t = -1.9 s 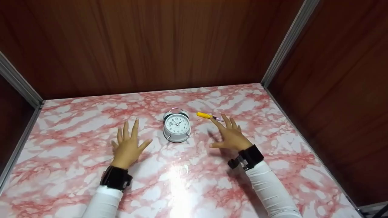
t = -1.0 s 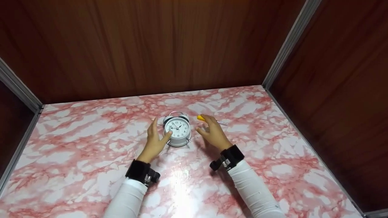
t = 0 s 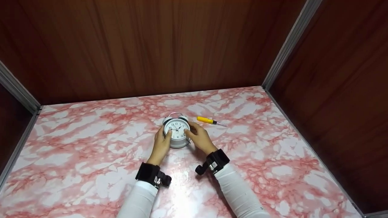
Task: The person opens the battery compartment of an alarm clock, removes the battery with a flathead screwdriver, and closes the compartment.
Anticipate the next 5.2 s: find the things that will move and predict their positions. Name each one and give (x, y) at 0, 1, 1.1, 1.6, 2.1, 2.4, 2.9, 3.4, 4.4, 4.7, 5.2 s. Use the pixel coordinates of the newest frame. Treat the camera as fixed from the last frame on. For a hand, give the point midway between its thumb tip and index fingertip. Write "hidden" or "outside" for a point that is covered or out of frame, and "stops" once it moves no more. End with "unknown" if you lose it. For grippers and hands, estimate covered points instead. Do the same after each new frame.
white twin-bell alarm clock: (177, 131) (177, 131) (178, 131) (178, 130) (177, 130) (177, 130) (176, 129) (176, 127) (180, 132) (180, 134) (181, 140)
right hand: (189, 124) (189, 125) (190, 125) (190, 126) (189, 125) (182, 128) (180, 132) (183, 128) (189, 126) (191, 125) (192, 125)

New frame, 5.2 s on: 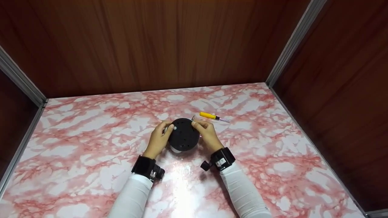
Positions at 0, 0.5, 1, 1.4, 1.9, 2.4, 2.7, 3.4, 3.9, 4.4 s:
white twin-bell alarm clock: (184, 134) (181, 132) (180, 131) (179, 131) (178, 131) stops
black battery cover: hidden (184, 121) (182, 119) (180, 120) (177, 119) (177, 119) (176, 119) (176, 119) (175, 119) (173, 120)
left hand: (177, 122) (172, 123) (170, 125) (170, 128) (168, 125) (168, 124) (168, 124) stops
right hand: (195, 120) (194, 120) (193, 121) (192, 118) (190, 116) (189, 115) (188, 113) (188, 114) (188, 114) (179, 113)

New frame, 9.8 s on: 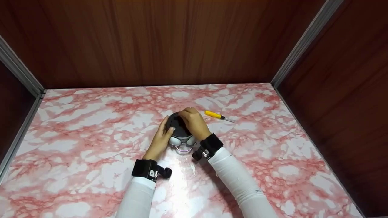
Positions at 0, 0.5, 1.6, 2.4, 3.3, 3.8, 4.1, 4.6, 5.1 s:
black battery cover: (178, 117) (178, 117) (193, 112) (216, 112) (230, 113) (234, 112) stops
right hand: (183, 113) (184, 112) (198, 107) (219, 111) (233, 114) (235, 112) stops

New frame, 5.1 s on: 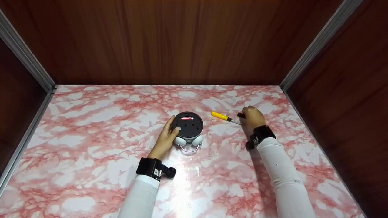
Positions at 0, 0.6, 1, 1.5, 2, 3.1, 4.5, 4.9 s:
yellow-handled screwdriver: (225, 117) (225, 117) (225, 117) (225, 117) (225, 117) (216, 115) (218, 108) (222, 104)
right hand: (243, 114) (242, 114) (243, 114) (241, 109) (227, 104) (216, 115) (217, 106) (221, 100)

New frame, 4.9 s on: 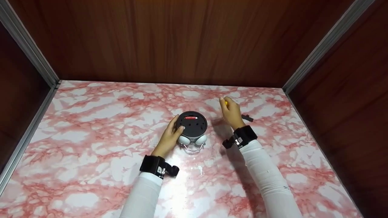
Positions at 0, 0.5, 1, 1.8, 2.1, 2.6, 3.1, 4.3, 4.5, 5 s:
yellow-handled screwdriver: (226, 104) (228, 102) (221, 110) (205, 110) (204, 111) (203, 111) (203, 111) (209, 112) (210, 112) (209, 109)
right hand: (226, 101) (227, 98) (233, 94) (219, 95) (216, 96) (206, 97) (213, 96) (229, 101) stops

